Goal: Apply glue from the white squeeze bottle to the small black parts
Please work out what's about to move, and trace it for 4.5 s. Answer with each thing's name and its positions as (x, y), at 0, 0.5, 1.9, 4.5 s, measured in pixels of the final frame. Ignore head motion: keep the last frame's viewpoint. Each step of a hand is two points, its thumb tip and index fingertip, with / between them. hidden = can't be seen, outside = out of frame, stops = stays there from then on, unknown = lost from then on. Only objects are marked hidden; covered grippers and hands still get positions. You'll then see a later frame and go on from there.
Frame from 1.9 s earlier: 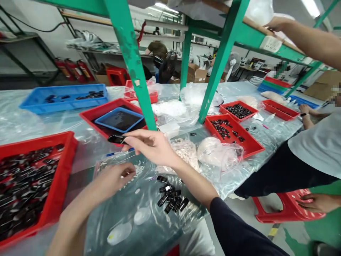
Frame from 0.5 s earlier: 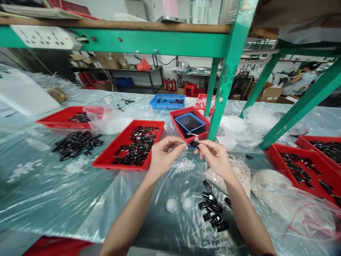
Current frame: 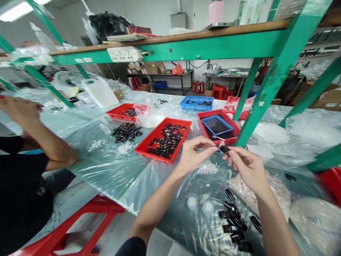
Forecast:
small black plastic part: (224, 149) (222, 150) (220, 155) (223, 148)
left hand: (218, 149)/(216, 147) (218, 148)/(217, 148) (219, 155)/(216, 153) (227, 192)/(226, 182)
right hand: (229, 152)/(224, 150) (228, 151)/(220, 151) (225, 154)/(217, 154) (226, 148)/(222, 147)

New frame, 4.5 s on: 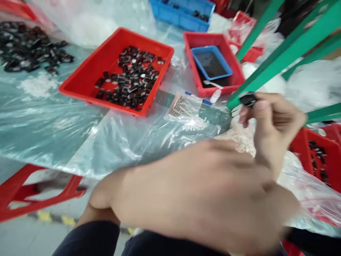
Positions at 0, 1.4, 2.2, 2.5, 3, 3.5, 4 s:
small black plastic part: (248, 100) (266, 94) (254, 93) (255, 94) (285, 97) (278, 98) (287, 100)
white squeeze bottle with yellowish tip: (176, 163) (176, 163) (176, 163) (176, 163) (176, 163) (176, 163) (161, 148)
left hand: (248, 177)/(244, 159) (222, 132)/(225, 127) (190, 138)/(190, 136) (200, 142)/(199, 140) (163, 167)/(164, 164) (182, 171)/(172, 155) (167, 152)/(160, 143)
right hand: (255, 101)/(246, 97) (265, 96)/(256, 89) (249, 96)/(248, 86) (251, 97)/(251, 89) (284, 102)/(269, 91) (278, 102)/(269, 92) (286, 104)/(275, 94)

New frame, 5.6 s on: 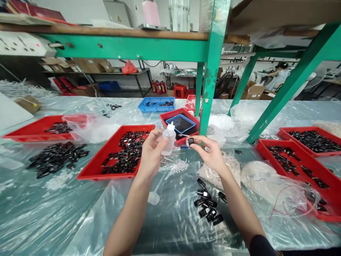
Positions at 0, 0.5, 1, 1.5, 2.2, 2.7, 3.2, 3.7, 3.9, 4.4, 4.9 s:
small black plastic part: (191, 141) (188, 143) (189, 142) (181, 148) stops
white squeeze bottle: (168, 139) (169, 144) (164, 141) (161, 143) (159, 145) (158, 145) (158, 145) (158, 146) (159, 147) (159, 149) (158, 152)
left hand: (169, 138)/(164, 135) (165, 133)/(173, 138) (159, 136)/(165, 137) (158, 134)/(161, 141) (158, 137)/(162, 142) (158, 137)/(162, 142) (158, 138)/(161, 143) (159, 140)/(161, 143) (160, 142)/(161, 143) (160, 146)/(161, 144) (166, 148)/(162, 145)
right hand: (191, 145)/(188, 141) (188, 146)/(186, 142) (188, 146)/(186, 141) (180, 151)/(179, 147) (180, 154)/(178, 149) stops

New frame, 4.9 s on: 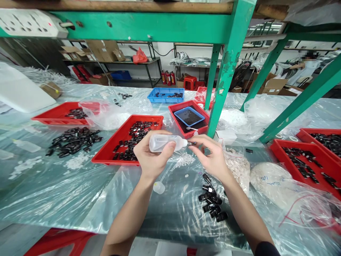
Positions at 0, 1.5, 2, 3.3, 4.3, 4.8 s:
white squeeze bottle: (167, 144) (165, 139) (164, 139) (163, 141) (165, 152) (166, 154)
left hand: (175, 140)/(171, 137) (165, 134)/(168, 135) (163, 133)/(166, 135) (161, 137)/(165, 136) (174, 152)/(171, 142) (178, 154)/(171, 142)
right hand: (190, 146)/(187, 143) (189, 147)/(189, 143) (193, 142)/(186, 135) (194, 148)/(189, 148) (194, 148)/(190, 144) (194, 148)/(190, 144)

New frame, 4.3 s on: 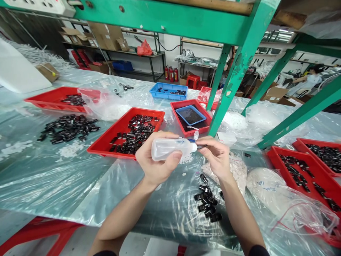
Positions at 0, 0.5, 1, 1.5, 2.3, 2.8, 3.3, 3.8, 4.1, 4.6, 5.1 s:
small black plastic part: (200, 146) (201, 146) (200, 146) (200, 146) (202, 146) (203, 146) (207, 144) (219, 146) (215, 151) stops
white squeeze bottle: (172, 149) (173, 150) (172, 151) (169, 146) (173, 149) (173, 150) (170, 132) (186, 190) (186, 202) (185, 201) (183, 201)
left hand: (182, 150)/(178, 139) (186, 152)/(179, 139) (186, 153)/(179, 140) (171, 148)/(172, 135) (181, 151)/(177, 137) (184, 153)/(177, 139) (171, 140)/(167, 125) (186, 197)/(185, 181) (189, 206)/(188, 193) (188, 205)/(186, 194) (185, 208)/(185, 192)
right hand: (199, 147)/(196, 143) (199, 147)/(195, 143) (199, 147)/(194, 144) (199, 148)/(196, 143) (199, 149)/(198, 142) (199, 149)/(196, 143) (203, 147)/(204, 141) (218, 146)/(211, 145) (215, 150)/(209, 152) (213, 149)/(207, 151) (212, 150)/(206, 149)

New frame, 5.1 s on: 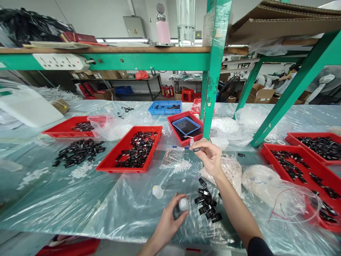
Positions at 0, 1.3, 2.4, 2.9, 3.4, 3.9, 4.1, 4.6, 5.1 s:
small black plastic part: (197, 149) (213, 136) (208, 140) (199, 150) (189, 152) (188, 150) (188, 150) stops
left hand: (186, 211)/(185, 197) (186, 180)/(188, 180) (183, 153)/(188, 150) (179, 153)/(182, 149) (182, 150)/(183, 148) (183, 150)/(184, 149) (183, 150)/(185, 149) (182, 151)/(186, 149) (183, 151)/(189, 148)
right hand: (194, 150)/(190, 150) (212, 138)/(209, 135) (208, 139)/(199, 143) (199, 151)/(191, 155) (186, 152)/(181, 153) (186, 151)/(180, 151) (186, 150)/(180, 151) (186, 151)/(179, 151) (188, 149)/(183, 151)

